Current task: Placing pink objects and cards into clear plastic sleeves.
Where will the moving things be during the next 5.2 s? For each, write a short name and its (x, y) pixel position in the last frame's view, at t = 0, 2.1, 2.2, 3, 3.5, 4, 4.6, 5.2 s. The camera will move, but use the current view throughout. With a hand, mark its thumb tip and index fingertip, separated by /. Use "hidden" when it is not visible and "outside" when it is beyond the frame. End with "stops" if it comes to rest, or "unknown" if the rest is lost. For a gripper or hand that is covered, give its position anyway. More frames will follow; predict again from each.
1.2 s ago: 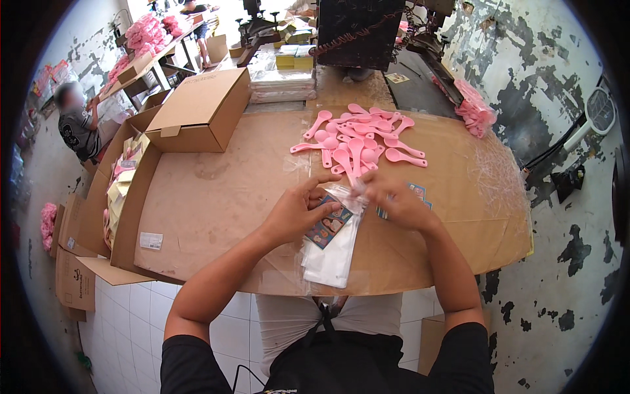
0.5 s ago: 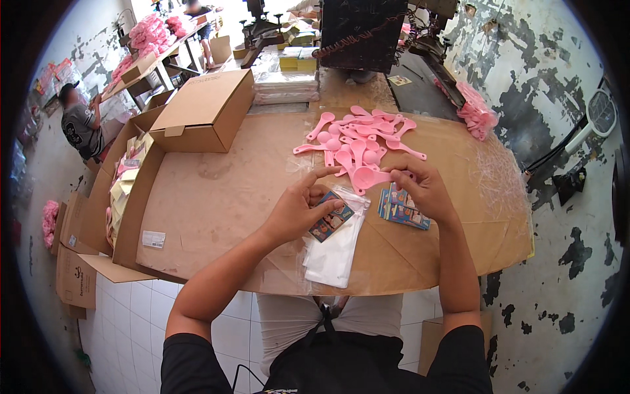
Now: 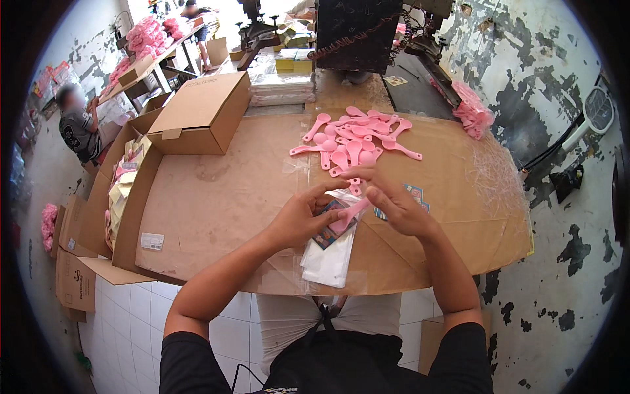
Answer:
picture card with yellow back: (331, 225) (332, 206) (329, 207) (339, 207) (342, 209) (336, 204) hidden hidden
clear plastic sleeve: (333, 222) (331, 205) (328, 206) (338, 206) (342, 210) (336, 206) hidden hidden
pink plastic scoop: (350, 214) (326, 229) (323, 233) (336, 231) (339, 236) (335, 232) hidden hidden
left hand: (344, 214)/(346, 186) (329, 178)/(332, 157) (321, 178)/(325, 164) (323, 186)/(331, 181) (317, 187)/(329, 182) (320, 192)/(326, 174) (144, 157)/(152, 151) (330, 202)/(328, 187)
right hand: (363, 198)/(349, 180) (519, 175)/(526, 164) (512, 177)/(517, 159) (352, 184)/(346, 178) (360, 187)/(351, 183) (347, 203)/(341, 177) (347, 214)/(345, 202) (348, 208)/(350, 201)

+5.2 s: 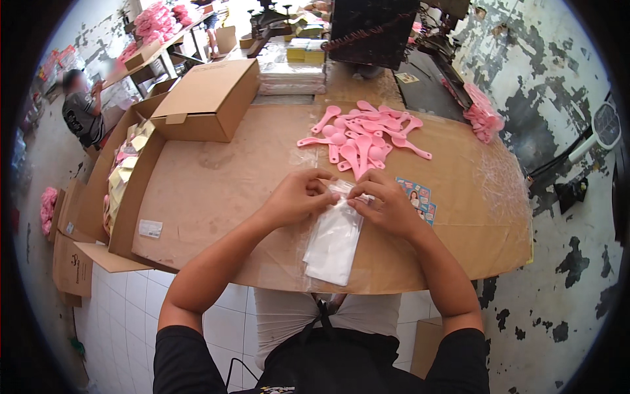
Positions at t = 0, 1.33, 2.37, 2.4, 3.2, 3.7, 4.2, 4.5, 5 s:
picture card with yellow back: (417, 199) (367, 218) (353, 209) (353, 210) (331, 215) (331, 212) (331, 223) (336, 227) (346, 231)
clear plastic sleeve: (335, 231) (331, 231) (328, 221) (329, 221) (331, 217) (331, 212) (331, 221) (336, 223) (358, 200)
pink plastic scoop: (409, 147) (409, 147) (409, 147) (409, 147) (409, 147) (409, 160) (372, 196) (338, 222) (362, 207)
left hand: (336, 197)/(334, 181) (326, 187)/(329, 180) (339, 209)/(338, 171) (339, 210)/(339, 172) (339, 205)/(338, 174) (336, 193)/(338, 174) (341, 206)/(347, 184) (345, 209)/(352, 188) (337, 197)/(347, 169)
right hand: (354, 204)/(356, 196) (374, 212)/(367, 204) (366, 200)/(360, 187) (363, 202)/(356, 188) (384, 172)/(378, 165) (420, 163)/(418, 156) (386, 189)/(382, 181) (362, 203)/(344, 171) (370, 191)/(372, 187)

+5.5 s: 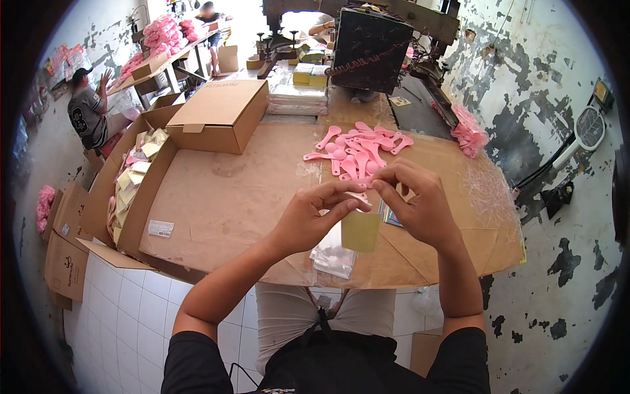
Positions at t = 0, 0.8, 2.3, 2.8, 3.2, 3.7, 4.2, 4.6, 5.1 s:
picture card with yellow back: (360, 231) (344, 226) (353, 240) (341, 231) (288, 215) hidden hidden hidden hidden
clear plastic sleeve: (360, 225) (344, 226) (352, 242) (341, 234) (288, 217) hidden hidden hidden hidden
pink plastic scoop: (360, 200) (341, 252) (352, 268) (345, 257) (298, 244) hidden hidden hidden hidden
picture card with yellow back: (409, 211) (409, 211) (409, 211) (409, 211) (409, 211) (405, 216) (408, 211) (376, 200) (361, 219)
left hand: (354, 207)/(362, 189) (340, 203)/(345, 188) (331, 220)/(338, 212) (324, 219)/(328, 207) (267, 210)/(272, 205) (299, 200)/(292, 195) (329, 210)/(323, 207) (341, 208)/(340, 193) (347, 222)/(348, 195)
right hand: (380, 185)/(380, 178) (451, 182)/(449, 183) (373, 215)/(365, 211) (354, 218)/(346, 198) (349, 213)/(343, 193) (403, 203)/(406, 196) (409, 196)/(410, 192) (374, 192)/(377, 186) (360, 213)/(360, 203)

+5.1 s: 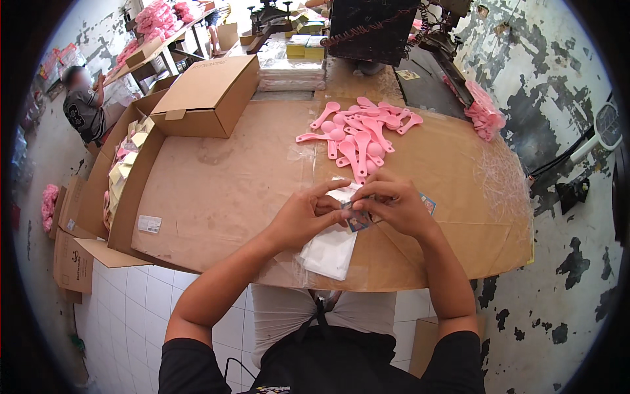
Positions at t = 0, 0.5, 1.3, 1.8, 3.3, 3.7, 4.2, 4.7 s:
picture card with yellow back: (358, 216) (337, 212) (333, 227) (333, 213) hidden (345, 241) (345, 257) (334, 237)
clear plastic sleeve: (331, 230) (335, 216) (335, 223) (334, 211) (354, 193) (344, 231) (342, 250) (335, 229)
pink plastic scoop: hidden (376, 153) (378, 147) (384, 167) (364, 189) (361, 216) (355, 210) (349, 205)
left hand: (344, 214)/(347, 183) (341, 204)/(340, 177) (340, 205)/(344, 193) (336, 195)/(338, 179) (332, 198)/(340, 169) (354, 208)/(360, 184) (355, 209)/(355, 185) (342, 198)/(347, 185)
right hand: (360, 205)/(359, 193) (355, 202)/(352, 193) (383, 157)/(384, 149) (417, 150)/(412, 141) (368, 190)/(367, 184) (361, 196)/(360, 184) (357, 203)/(359, 185) (496, 161)/(492, 155)

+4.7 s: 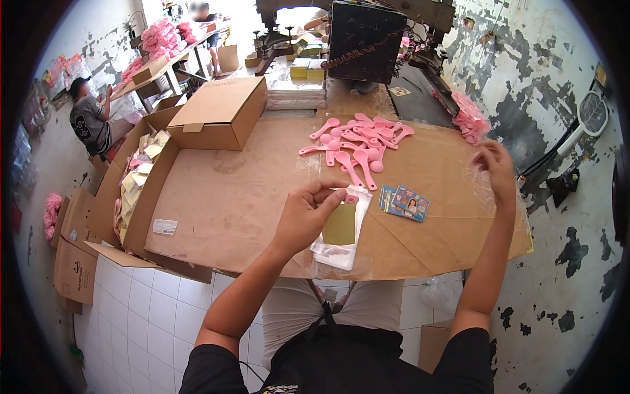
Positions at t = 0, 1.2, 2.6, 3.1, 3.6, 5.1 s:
picture card with yellow back: (339, 225) (347, 224) (345, 210) (345, 214) (343, 214) hidden
clear plastic sleeve: (339, 223) (347, 223) (345, 210) (345, 213) (343, 214) hidden
pink plastic scoop: (349, 200) (343, 245) (343, 234) (342, 236) (340, 240) hidden
left hand: (343, 195)/(346, 186) (352, 187)/(351, 178) (332, 190)/(336, 184) (326, 193)/(334, 187) (331, 193)/(333, 188) (310, 183)/(308, 179)
right hand: (477, 159)/(474, 153) (361, 203)/(362, 186) (363, 188)/(359, 183) (366, 194)/(360, 189) (362, 196)/(358, 190) (351, 218)/(353, 212)

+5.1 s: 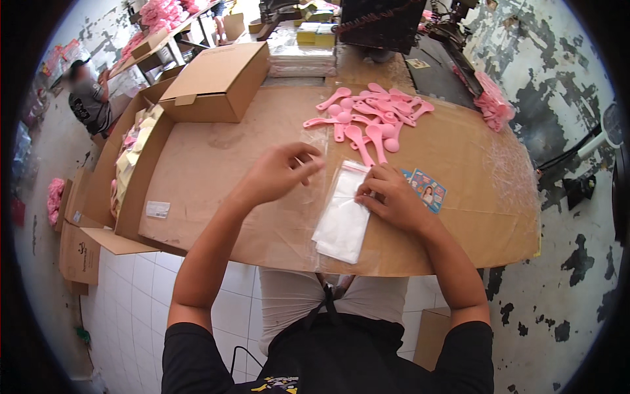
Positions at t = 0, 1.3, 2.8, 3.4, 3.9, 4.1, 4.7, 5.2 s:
picture card with yellow back: (427, 189) (393, 172) (353, 194) (345, 193) (347, 203) (345, 211) (344, 213) hidden
clear plastic sleeve: (344, 212) (343, 210) (349, 198) (345, 194) (347, 201) (346, 209) (354, 201) (367, 179)
pink plastic scoop: (377, 142) (377, 142) (377, 142) (380, 140) (389, 170) (382, 181) (352, 205) (380, 185)
left hand: (318, 162)/(316, 156) (358, 183)/(359, 186) (358, 181)/(360, 175) (351, 172)/(353, 161) (358, 183)/(361, 171) (360, 189)/(363, 179) (363, 186)/(372, 182) (353, 186)/(364, 151)
right hand: (363, 203)/(365, 197) (411, 166)/(409, 160) (370, 186)/(371, 172) (393, 158)/(390, 148) (406, 157)/(403, 150) (397, 165)/(391, 156) (396, 183)/(369, 149) (396, 162)/(393, 156)

